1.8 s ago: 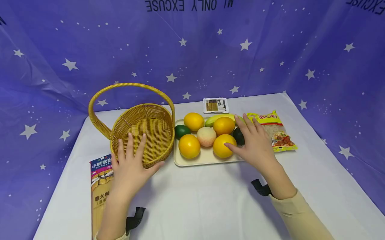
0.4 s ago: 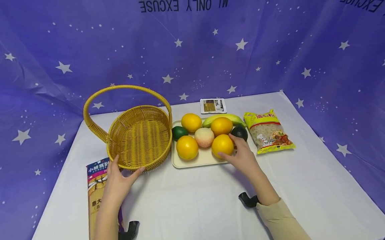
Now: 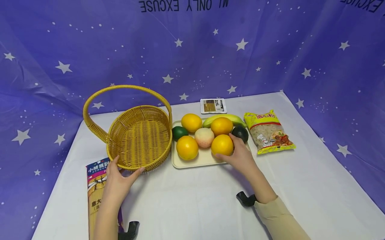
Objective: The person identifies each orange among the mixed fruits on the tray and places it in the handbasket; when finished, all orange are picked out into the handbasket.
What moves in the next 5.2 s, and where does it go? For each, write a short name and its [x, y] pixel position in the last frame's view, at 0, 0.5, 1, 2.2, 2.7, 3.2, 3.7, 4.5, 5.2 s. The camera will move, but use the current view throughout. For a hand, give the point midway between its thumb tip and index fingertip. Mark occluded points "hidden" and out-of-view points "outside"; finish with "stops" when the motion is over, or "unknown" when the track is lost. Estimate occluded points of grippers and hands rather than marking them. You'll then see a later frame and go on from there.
orange: [223, 147] [222, 146] [223, 144] [182, 138] [158, 143] [147, 143] [140, 146] [138, 151] [140, 153]
right hand: [223, 144] [222, 144] [224, 141] [181, 137] [156, 142] [144, 142] [138, 146] [136, 151] [138, 153]

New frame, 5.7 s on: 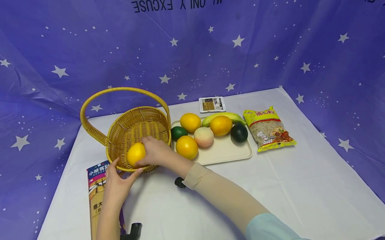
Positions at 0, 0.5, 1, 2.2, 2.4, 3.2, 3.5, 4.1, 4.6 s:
orange: [186, 147] [186, 147] [186, 147] [184, 150] [181, 152] [179, 150] [179, 144] [154, 135] [141, 130]
right hand: [135, 153] [138, 141] [161, 130] [185, 148] [181, 148] [179, 145] [179, 139] [155, 129] [141, 125]

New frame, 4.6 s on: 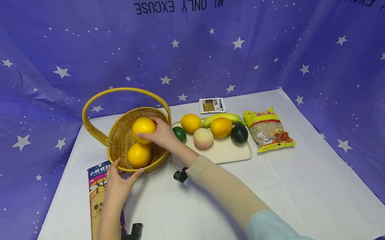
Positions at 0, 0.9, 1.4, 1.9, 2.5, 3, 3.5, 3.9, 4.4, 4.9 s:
right hand: [142, 125] [145, 126] [146, 128] [143, 125] [138, 121] [145, 128] [187, 110] [219, 104] [226, 115] [225, 120]

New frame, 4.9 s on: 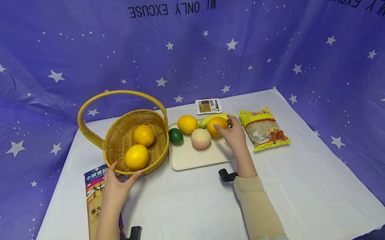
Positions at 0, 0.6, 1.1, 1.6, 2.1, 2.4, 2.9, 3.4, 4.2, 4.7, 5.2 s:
orange: [217, 127] [214, 127] [214, 126] [212, 126] [212, 125] [213, 123] [202, 121] [172, 134] [150, 143] [148, 144] [153, 145]
right hand: [221, 120] [217, 122] [214, 122] [212, 123] [213, 122] [213, 120] [202, 117] [172, 131] [147, 141] [145, 143] [148, 141]

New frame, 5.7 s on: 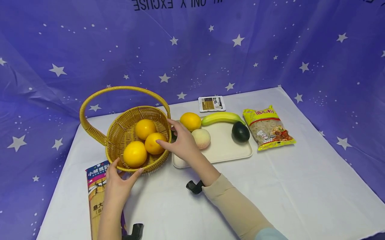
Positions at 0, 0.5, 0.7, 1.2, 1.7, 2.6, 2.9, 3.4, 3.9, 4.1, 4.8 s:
orange: [191, 121] [191, 121] [191, 121] [191, 121] [191, 121] [188, 122] [188, 122] [189, 122] [190, 117] [190, 114] [181, 115]
right hand: [161, 130] [181, 114] [191, 108] [194, 110] [193, 115] [188, 118] [188, 118] [188, 119] [190, 114] [190, 111] [181, 111]

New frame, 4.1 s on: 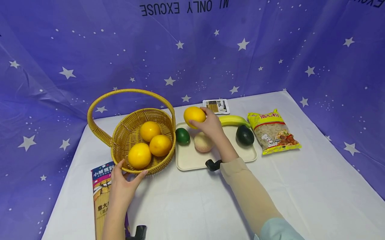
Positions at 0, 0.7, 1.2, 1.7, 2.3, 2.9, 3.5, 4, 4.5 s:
orange: [194, 117] [186, 117] [153, 133] [134, 134] [126, 131] [126, 130] [123, 136] [128, 139] [129, 139]
right hand: [194, 114] [186, 114] [152, 129] [133, 131] [124, 128] [124, 127] [121, 132] [121, 133] [131, 128]

